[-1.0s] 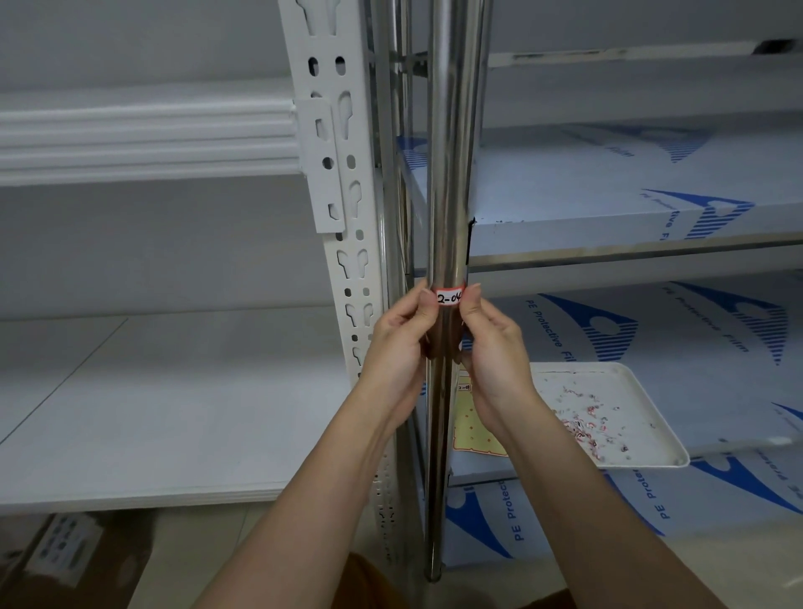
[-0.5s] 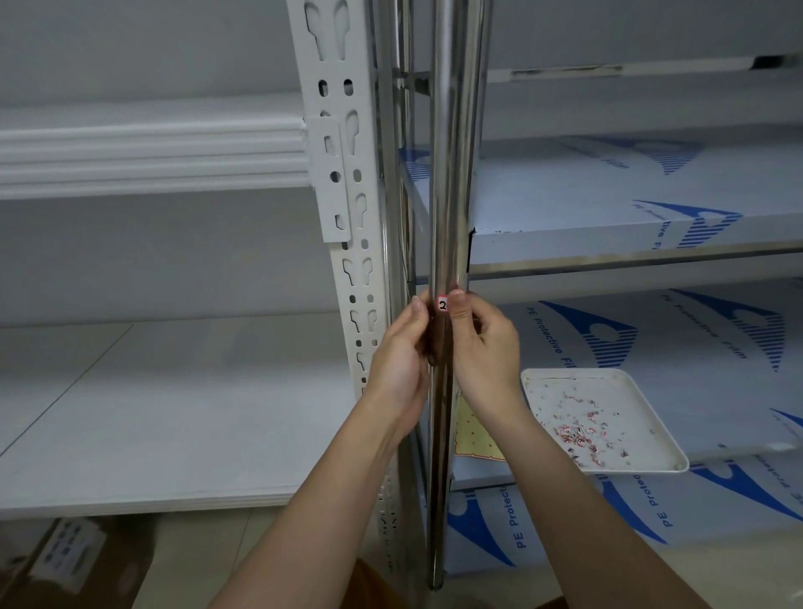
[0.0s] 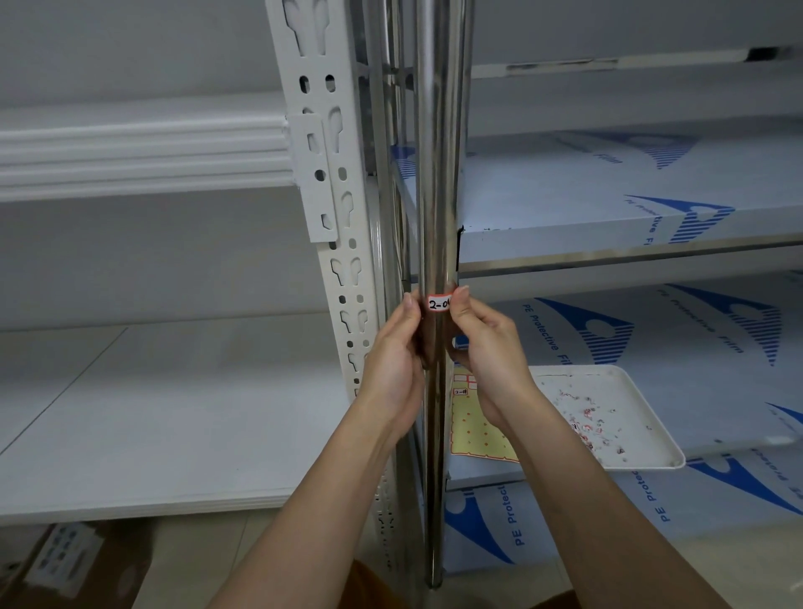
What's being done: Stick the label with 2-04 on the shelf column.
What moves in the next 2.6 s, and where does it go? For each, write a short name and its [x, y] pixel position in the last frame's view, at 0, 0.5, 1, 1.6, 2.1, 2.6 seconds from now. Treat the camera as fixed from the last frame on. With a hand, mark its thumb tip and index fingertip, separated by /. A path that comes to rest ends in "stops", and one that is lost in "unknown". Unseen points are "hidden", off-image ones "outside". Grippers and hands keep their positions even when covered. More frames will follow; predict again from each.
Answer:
left hand: [416, 297]/[445, 291] [442, 295]/[451, 297] [431, 297]/[445, 302] [416, 305]/[438, 295] [422, 284]/[450, 294] [439, 298]/[440, 293]
right hand: [453, 290]/[428, 293] [465, 290]/[429, 299] [456, 286]/[422, 296] [456, 290]/[422, 299] [436, 291]/[423, 294] [454, 294]/[429, 295]

